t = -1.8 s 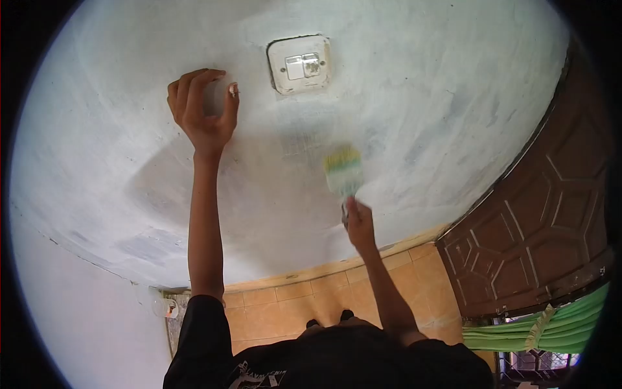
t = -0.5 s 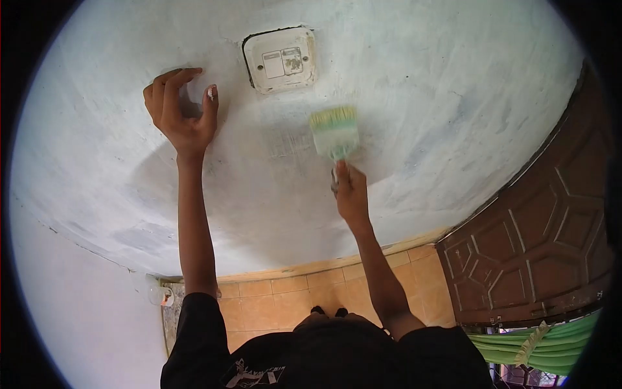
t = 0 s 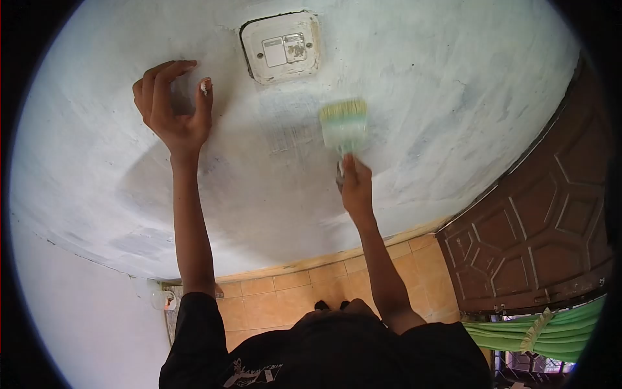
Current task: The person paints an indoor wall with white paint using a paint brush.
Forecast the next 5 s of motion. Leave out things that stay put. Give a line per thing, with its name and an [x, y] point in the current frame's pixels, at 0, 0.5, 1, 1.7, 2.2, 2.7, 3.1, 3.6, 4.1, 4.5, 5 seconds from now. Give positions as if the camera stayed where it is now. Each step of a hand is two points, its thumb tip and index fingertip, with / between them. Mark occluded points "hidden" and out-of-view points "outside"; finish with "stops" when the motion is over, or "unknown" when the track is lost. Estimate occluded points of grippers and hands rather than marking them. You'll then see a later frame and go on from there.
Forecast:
green paint brush: [345, 128] [338, 158] [332, 170] [344, 185] [360, 176] [364, 166] [360, 154] [364, 146] [362, 166] [376, 151] [359, 170]
left hand: [199, 76]/[192, 63] [198, 75]/[192, 66] [199, 75]/[193, 66] [196, 73]/[191, 66] [196, 74]/[190, 65] [224, 66]/[196, 34] [231, 63]/[204, 28] [235, 65]/[204, 28] unknown
right hand: [347, 154]/[344, 175] [339, 177]/[337, 196] [334, 188]/[333, 206] [346, 205]/[344, 223] [363, 192]/[359, 213] [366, 190]/[359, 210] [364, 176]/[361, 197] [369, 171]/[365, 194] [368, 184]/[364, 204] [382, 170]/[374, 189] [361, 188]/[358, 204]

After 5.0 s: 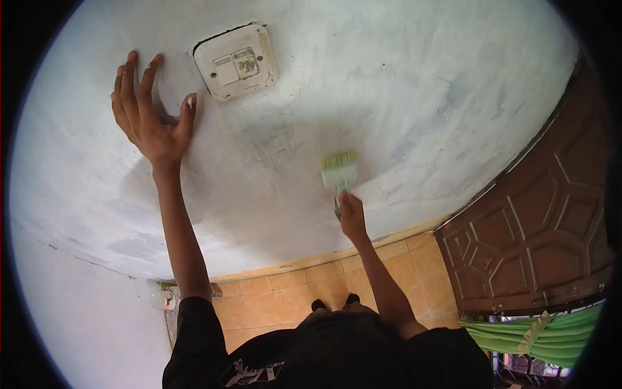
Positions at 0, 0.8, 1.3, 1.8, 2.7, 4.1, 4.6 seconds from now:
green paint brush: [340, 175] [366, 124] [360, 94] [362, 117] [377, 123] [411, 112] [425, 108]
right hand: [342, 193]/[340, 209] [369, 152]/[362, 175] [368, 129]/[364, 157] [369, 139]/[360, 163] [382, 147]/[375, 170] [417, 139]/[402, 162] [431, 135]/[417, 158]

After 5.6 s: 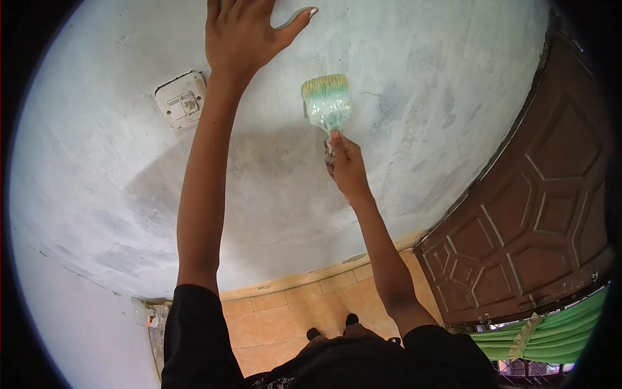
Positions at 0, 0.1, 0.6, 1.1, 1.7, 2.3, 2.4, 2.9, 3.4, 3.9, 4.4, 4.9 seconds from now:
green paint brush: [328, 107] [332, 131] [345, 158] [339, 189] [341, 213] [348, 216] [351, 212] [363, 215] [383, 147] [370, 158] [365, 170] [358, 169]
right hand: [335, 133]/[331, 156] [336, 154]/[333, 175] [348, 176]/[342, 194] [342, 201]/[338, 216] [344, 221]/[342, 235] [353, 227]/[351, 243] [356, 224]/[352, 241] [373, 228]/[366, 241] [386, 172]/[376, 177] [370, 178]/[369, 193] [368, 189]/[366, 205] [359, 189]/[358, 204]

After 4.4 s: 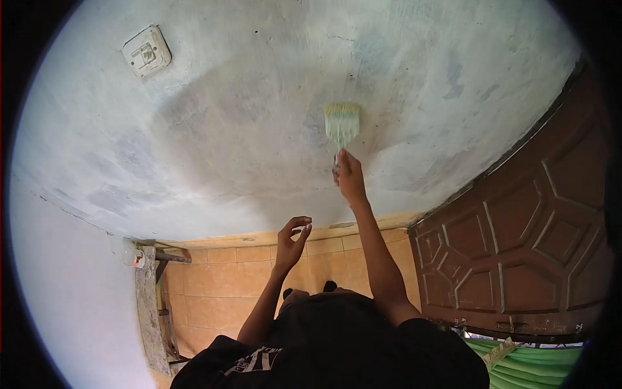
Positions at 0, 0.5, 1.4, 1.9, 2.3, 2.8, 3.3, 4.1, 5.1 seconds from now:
green paint brush: [342, 128] [335, 126] [319, 118] [316, 123] [329, 136] [350, 114] [365, 110] [363, 104] [328, 161]
left hand: [309, 226]/[309, 221] [312, 231]/[312, 226] [286, 189]/[284, 168] [286, 187]/[284, 167] [286, 188]/[285, 172] stops
right hand: [342, 150]/[338, 167] [333, 149]/[330, 164] [321, 140]/[319, 156] [315, 147]/[314, 163] [329, 159]/[327, 174] [351, 141]/[347, 160] [366, 137]/[360, 154] [365, 126]/[359, 148] [331, 177]/[330, 192]

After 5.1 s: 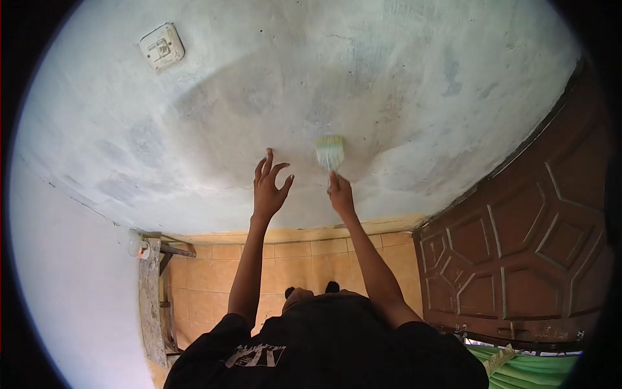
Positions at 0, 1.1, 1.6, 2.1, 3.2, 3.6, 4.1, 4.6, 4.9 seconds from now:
green paint brush: [330, 156] [317, 141] [317, 141] [312, 146] [315, 182] [316, 168] [312, 176] stops
left hand: [291, 179]/[286, 167] [292, 180]/[288, 168] [292, 180]/[288, 168] [285, 180]/[285, 169] [278, 200]/[280, 188] [284, 200]/[286, 189] [282, 202]/[281, 193] [276, 202]/[273, 191] [277, 200]/[274, 187]
right hand: [332, 170]/[332, 186] [319, 162]/[318, 175] [319, 162]/[317, 172] [312, 162]/[314, 174] [314, 195]/[312, 205] [315, 181]/[312, 192] [310, 189]/[311, 201] stops

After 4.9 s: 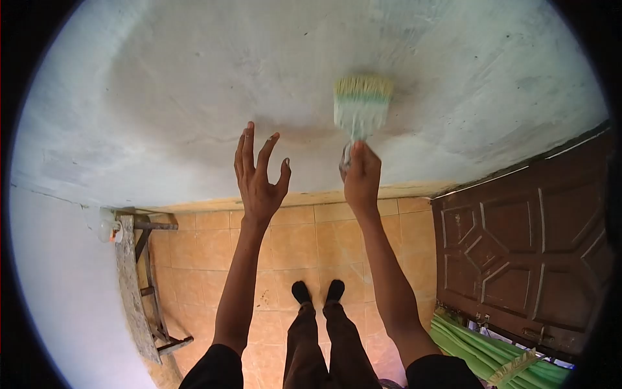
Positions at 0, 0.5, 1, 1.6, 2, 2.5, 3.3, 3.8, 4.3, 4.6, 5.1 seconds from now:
green paint brush: [361, 112] [372, 106] [366, 128] [399, 116] [418, 108] [400, 107] [394, 93] [400, 114] [392, 140] [395, 110] [367, 128]
right hand: [360, 139]/[351, 164] [371, 135]/[362, 161] [367, 148]/[363, 172] [398, 145]/[387, 173] [417, 135]/[405, 163] [398, 129]/[389, 153] [393, 125]/[383, 151] [395, 139]/[388, 161] [390, 162]/[383, 182] [394, 133]/[388, 159] [366, 149]/[363, 171]

